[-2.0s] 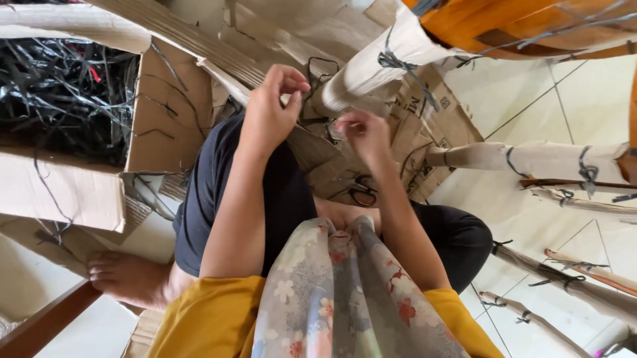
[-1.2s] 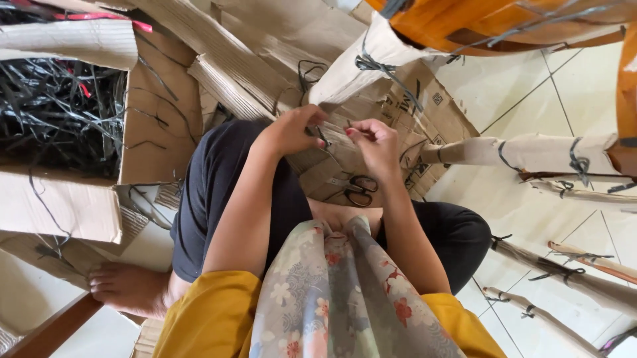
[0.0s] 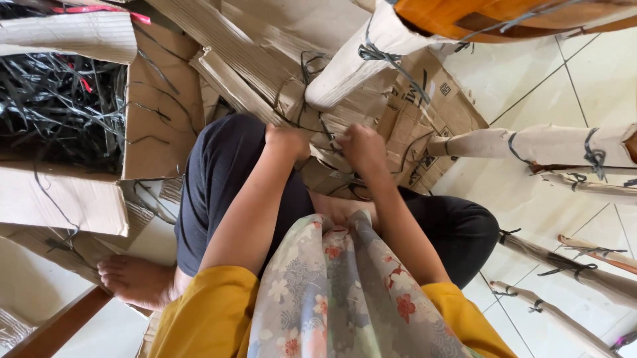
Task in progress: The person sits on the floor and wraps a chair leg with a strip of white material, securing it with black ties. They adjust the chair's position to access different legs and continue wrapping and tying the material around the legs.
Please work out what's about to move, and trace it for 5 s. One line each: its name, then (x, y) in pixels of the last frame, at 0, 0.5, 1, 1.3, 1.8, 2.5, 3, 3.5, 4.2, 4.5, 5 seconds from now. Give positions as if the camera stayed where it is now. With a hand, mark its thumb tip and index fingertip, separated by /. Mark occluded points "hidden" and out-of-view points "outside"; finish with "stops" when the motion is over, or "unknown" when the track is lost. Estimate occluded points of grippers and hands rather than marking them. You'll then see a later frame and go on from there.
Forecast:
black plastic tie: (320, 131) (322, 128) (328, 128) (352, 136) (405, 149) (415, 164) (366, 146) (373, 98) (350, 78) (341, 81) (361, 112)
left hand: (303, 144)/(298, 149) (307, 132)/(299, 133) (340, 103)/(334, 78) (345, 101)/(341, 79) (361, 140)/(340, 85) (378, 138)/(382, 164) (364, 150)/(364, 154) (311, 80)/(310, 78) (353, 35)/(369, 35) (317, 55)/(328, 46) (367, 105)/(369, 103)
right hand: (337, 141)/(345, 134) (334, 146)/(333, 145) (331, 133)/(326, 126) (369, 148)/(372, 155) (445, 185)/(435, 191) (408, 197)/(413, 209) (366, 152)/(369, 142) (424, 133)/(421, 136) (387, 77)/(380, 73) (372, 86)/(370, 81) (364, 124)/(361, 122)

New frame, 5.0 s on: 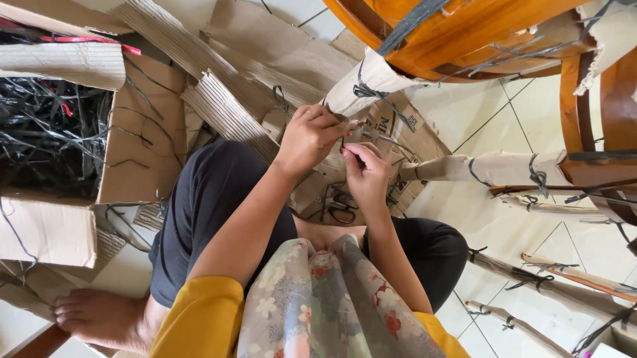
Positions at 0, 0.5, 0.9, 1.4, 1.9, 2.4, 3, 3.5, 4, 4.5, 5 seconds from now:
black plastic tie: (343, 137) (342, 138) (330, 121) (333, 125) (329, 129) (332, 128) (334, 118) (336, 117) (340, 118) (344, 118) (341, 124)
left hand: (348, 131)/(350, 129) (342, 138)/(344, 131) (334, 138)/(336, 139) (331, 141)/(328, 145) (315, 122)/(318, 121) (312, 106)/(324, 125) (297, 105)/(309, 121) (334, 120)/(334, 133) (342, 125)/(342, 123) (352, 122)/(348, 116) (349, 125)/(344, 119)
right hand: (345, 148)/(343, 146) (356, 139)/(353, 131) (338, 128)/(336, 128) (329, 138)/(335, 139) (348, 140)/(333, 152) (336, 152)/(342, 163) (348, 129)/(360, 137) (343, 123)/(353, 127) (345, 124)/(357, 126) (356, 134)/(359, 145) (370, 137)/(361, 136)

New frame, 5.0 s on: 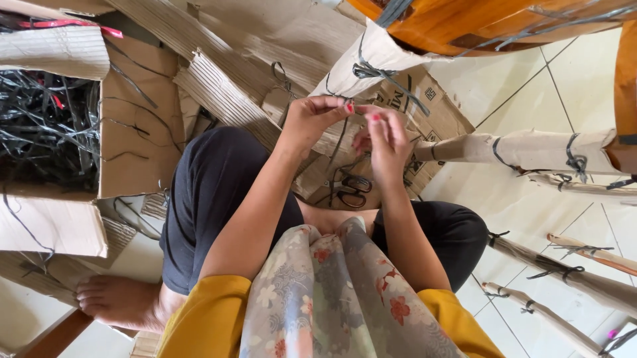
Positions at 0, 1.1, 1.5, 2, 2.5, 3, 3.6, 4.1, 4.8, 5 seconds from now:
black plastic tie: hidden hidden hidden hidden hidden hidden (344, 172) (349, 157) (373, 150) (370, 141)
left hand: (354, 108)/(349, 100) (353, 103)/(352, 105) (345, 109)/(345, 106) (346, 108)/(348, 107) (339, 108)/(336, 108) (329, 110)/(326, 111) (338, 147)/(331, 139) (324, 155)/(323, 151) (297, 82)/(292, 51) (309, 93)/(318, 76)
right hand: (377, 120)/(368, 118) (357, 111)/(355, 103) (357, 104)/(361, 94) (362, 102)/(365, 95) (364, 102)/(367, 100) (378, 97)/(379, 103) (376, 130)/(385, 107) (361, 159)/(361, 155) (363, 96)/(357, 100) (350, 101)/(348, 109)

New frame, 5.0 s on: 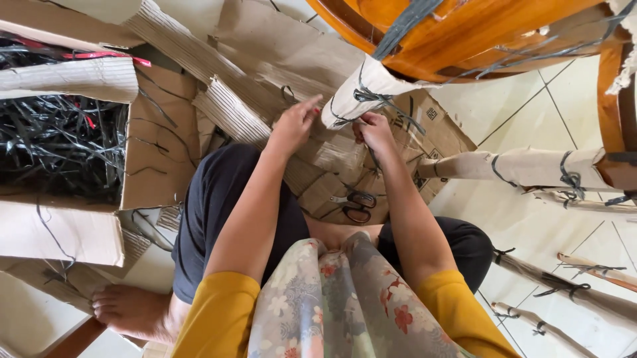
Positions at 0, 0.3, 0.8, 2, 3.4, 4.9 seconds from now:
black plastic tie: (372, 157) (319, 120) (326, 147) (322, 140) (325, 135) (335, 148)
left hand: (315, 112)/(323, 97) (309, 125)/(312, 122) (320, 170)/(321, 171) (319, 147)/(319, 154) (316, 132)/(320, 146) (334, 136)/(331, 136)
right hand: (354, 120)/(351, 127) (349, 128)/(347, 135) (343, 140)/(341, 141) (326, 145)/(330, 139) (354, 127)/(346, 131) (337, 164)/(334, 163)

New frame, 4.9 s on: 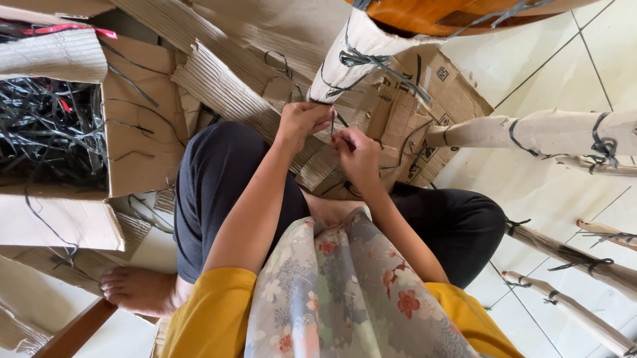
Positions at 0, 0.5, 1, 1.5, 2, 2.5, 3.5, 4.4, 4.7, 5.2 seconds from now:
black plastic tie: (332, 121) (327, 121) (327, 111) stops
left hand: (332, 107)/(329, 107) (333, 111)/(328, 108) (329, 110)/(324, 112) (329, 106)/(327, 102) (329, 102)/(325, 99) (330, 108)/(328, 105) (326, 110)/(328, 114) (328, 114)/(330, 111) (326, 114)/(326, 111) (320, 114)/(318, 111)
right hand: (337, 139)/(333, 138) (331, 115)/(335, 110) (331, 117)/(330, 111) (324, 116)/(324, 108) (329, 112)/(328, 110) (336, 110)/(334, 106) (334, 107)/(342, 98) (335, 110)/(338, 100) stops

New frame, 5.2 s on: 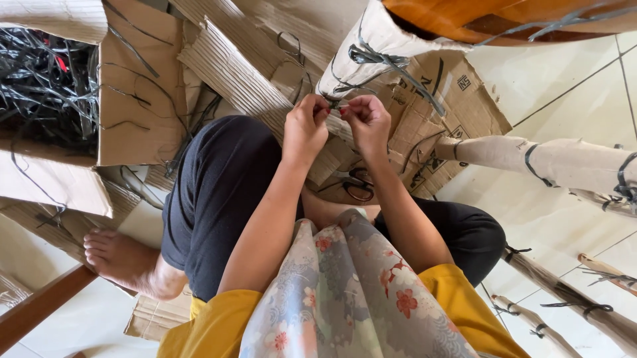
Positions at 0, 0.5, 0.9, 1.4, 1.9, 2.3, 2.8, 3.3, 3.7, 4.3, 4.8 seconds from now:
wooden chair with cardboard wrapping: (468, 20) (468, 20) (468, 20) (468, 20) (468, 20) (468, 20) outside outside hidden hidden hidden
left hand: (326, 109)/(325, 105) (327, 111)/(325, 107) (325, 110)/(324, 104) (328, 122)/(327, 111) (329, 118)/(331, 110) (314, 93)/(316, 84) (295, 90)/(303, 83) (246, 76)/(242, 77) (198, 1)/outside outside (145, 1)/outside
right hand: (342, 109)/(350, 101) (347, 94)/(353, 101) (348, 96)/(357, 97) (344, 145)/(349, 135) (346, 154)/(348, 149) (335, 97)/(391, 68) (335, 48)/(388, 18) (329, 72)/(377, 50) (333, 115)/(371, 99) outside (467, 2)/outside

